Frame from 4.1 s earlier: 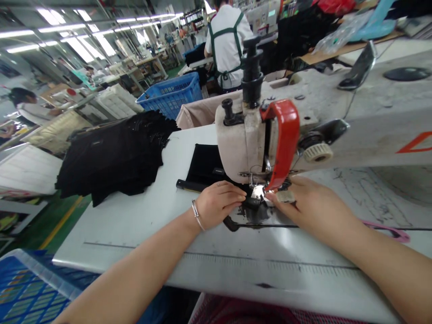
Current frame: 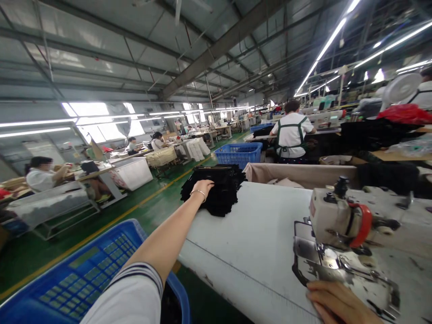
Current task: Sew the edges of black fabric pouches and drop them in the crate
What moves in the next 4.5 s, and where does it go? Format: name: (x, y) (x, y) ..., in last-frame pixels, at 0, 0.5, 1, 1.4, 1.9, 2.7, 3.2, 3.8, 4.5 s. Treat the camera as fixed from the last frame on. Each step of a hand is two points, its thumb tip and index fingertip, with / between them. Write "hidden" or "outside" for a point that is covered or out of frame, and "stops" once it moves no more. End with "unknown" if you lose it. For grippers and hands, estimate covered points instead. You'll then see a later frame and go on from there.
black zippered fabric pouch: (216, 184) (275, 275) (295, 311) outside outside outside (287, 260) (292, 256) (292, 256)
left hand: (216, 181)/(214, 178) (276, 284)/(274, 257) (291, 287)/(291, 285) outside outside (290, 291)/(286, 294) (313, 243)/(311, 239) (318, 264)/(326, 259) (319, 262)/(329, 261)

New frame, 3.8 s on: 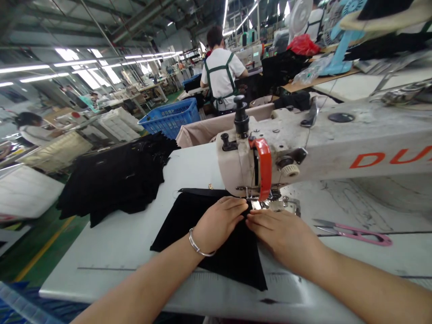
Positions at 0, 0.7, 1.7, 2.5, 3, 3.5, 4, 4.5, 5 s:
black zippered fabric pouch: (211, 236) (211, 236) (214, 233) (213, 232) (214, 232) (211, 231) (210, 210) (212, 208) (210, 205)
left hand: (245, 217)/(251, 208) (245, 215)/(253, 208) (231, 255)/(249, 239) (231, 249)/(243, 233) (243, 268)/(261, 252) (252, 271)/(266, 250) (249, 241)/(259, 226) (250, 248)/(260, 245) (250, 246)/(259, 244)
right hand: (262, 231)/(247, 224) (260, 231)/(246, 224) (277, 293)/(263, 272) (271, 281)/(257, 277) (277, 299)/(262, 295) (275, 293)/(258, 290) (271, 259)/(258, 260) (281, 233)/(268, 230) (276, 250)/(258, 245)

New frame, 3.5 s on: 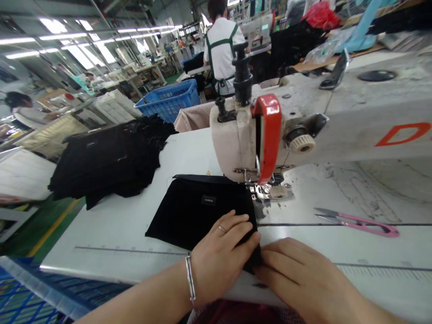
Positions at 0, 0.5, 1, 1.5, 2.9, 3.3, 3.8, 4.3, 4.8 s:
black zippered fabric pouch: (206, 216) (206, 195) (208, 193) (206, 190) (197, 168) (227, 267) (223, 264) (222, 261) (221, 256)
left hand: (247, 256)/(262, 237) (245, 227)/(256, 213) (245, 234)/(256, 231) (245, 232)/(255, 230) (238, 181)/(245, 176) (237, 214)/(253, 205) (241, 226)/(251, 206) (185, 305)/(204, 269) outside/(259, 320)
right hand: (268, 279)/(252, 275) (267, 245)/(253, 246) (280, 220)/(266, 217) (272, 237)/(254, 231) (272, 215)/(259, 207) (267, 226)/(251, 219) (267, 223)/(252, 211) (266, 263)/(258, 240) outside

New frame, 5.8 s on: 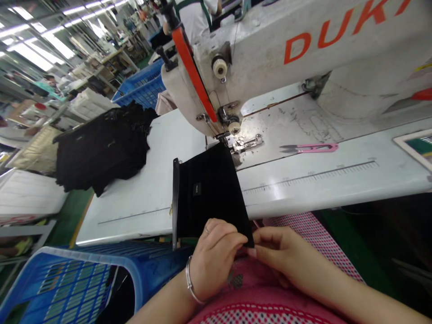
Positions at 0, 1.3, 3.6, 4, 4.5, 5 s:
black zippered fabric pouch: (211, 196) (206, 188) (192, 129) (198, 192) (205, 195) (202, 187)
left hand: (238, 242)/(247, 241) (238, 233)/(243, 231) (218, 150)/(225, 150) (222, 166)/(227, 159) (221, 164)/(229, 151) (247, 212)/(245, 190)
right hand: (247, 250)/(257, 260) (258, 233)/(243, 227) (243, 151)/(236, 149) (247, 149)/(246, 147) (242, 164)/(231, 162) (260, 182)/(259, 194)

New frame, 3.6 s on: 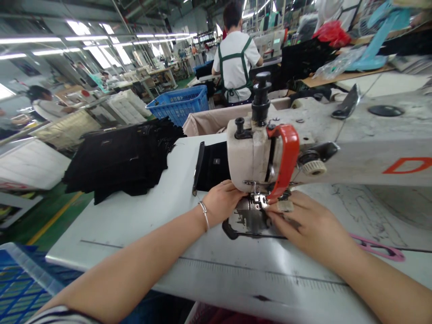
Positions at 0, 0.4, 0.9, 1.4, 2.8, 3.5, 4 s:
black zippered fabric pouch: (219, 167) (209, 246) (217, 256) (218, 247) (216, 183) (214, 185) (212, 182)
left hand: (242, 197)/(248, 198) (244, 221)/(250, 213) (244, 218)/(255, 205) (271, 312)/(272, 272) (245, 216)/(249, 212) (252, 212)/(255, 213) (251, 204)/(252, 205)
right hand: (276, 216)/(267, 210) (278, 211)/(275, 207) (269, 229)/(256, 220) (293, 269)/(293, 292) (276, 211)/(281, 215) (269, 220)/(262, 216) (269, 214)/(262, 209)

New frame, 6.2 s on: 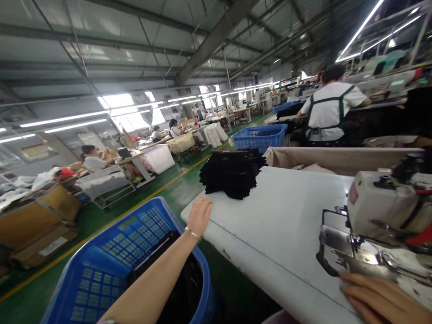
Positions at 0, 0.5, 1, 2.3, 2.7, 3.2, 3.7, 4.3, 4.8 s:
black zippered fabric pouch: (170, 250) (176, 260) (182, 270) (182, 270) hidden hidden hidden hidden hidden
black zippered fabric pouch: (233, 168) (235, 168) (277, 255) outside (272, 313) (304, 255) (308, 254) (307, 255) (309, 252)
left hand: (209, 206)/(212, 204) (235, 158)/(232, 155) (295, 268)/(294, 242) (321, 308)/(321, 308) (317, 273)/(310, 272) (349, 243)/(349, 239) (347, 253)/(363, 255) (349, 255)/(368, 256) (364, 279)/(376, 263)

